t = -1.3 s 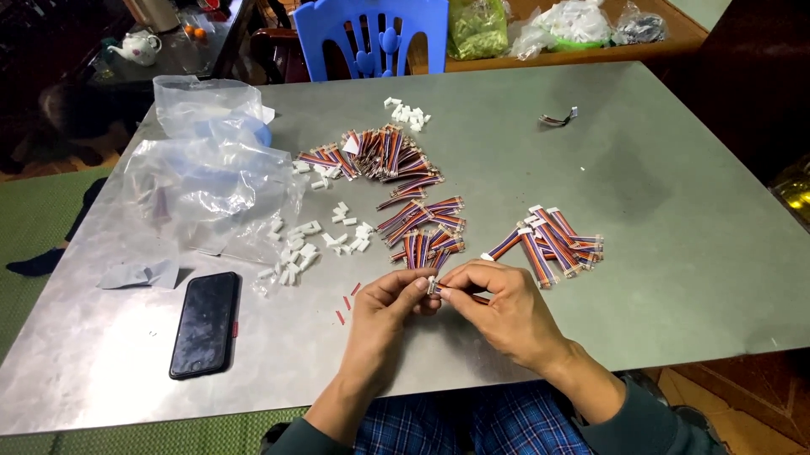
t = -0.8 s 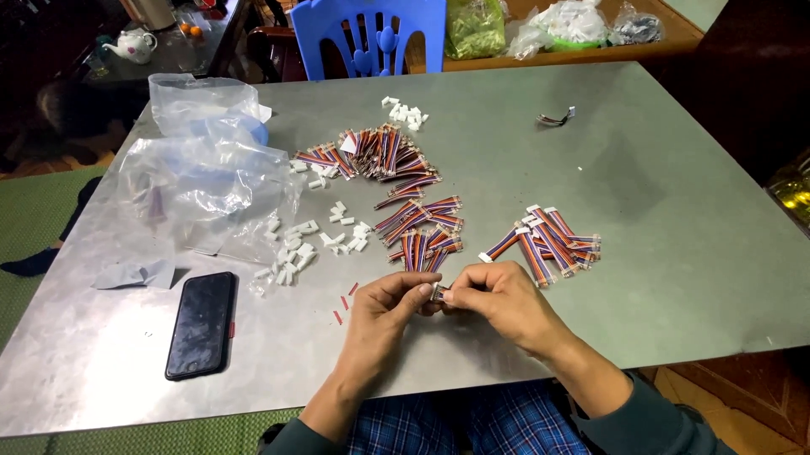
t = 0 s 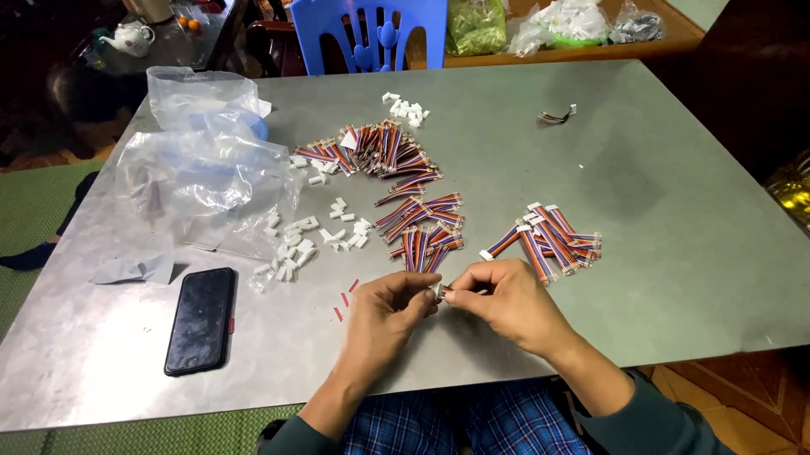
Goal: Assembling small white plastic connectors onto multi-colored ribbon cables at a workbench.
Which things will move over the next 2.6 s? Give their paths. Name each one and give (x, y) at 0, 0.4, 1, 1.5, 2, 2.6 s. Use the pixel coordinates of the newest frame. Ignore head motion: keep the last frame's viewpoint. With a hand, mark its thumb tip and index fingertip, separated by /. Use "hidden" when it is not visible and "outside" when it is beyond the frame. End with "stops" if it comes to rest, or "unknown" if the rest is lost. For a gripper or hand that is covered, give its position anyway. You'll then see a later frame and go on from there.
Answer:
left hand: (433, 294)/(441, 279) (436, 296)/(442, 279) (431, 292)/(437, 278) (433, 294)/(437, 278) (428, 290)/(436, 275) (432, 282)/(436, 297)
right hand: (444, 294)/(448, 306) (446, 297)/(448, 304) (442, 307)/(448, 308) (443, 294)/(445, 301) (442, 295)/(436, 292) (438, 293)/(439, 308)

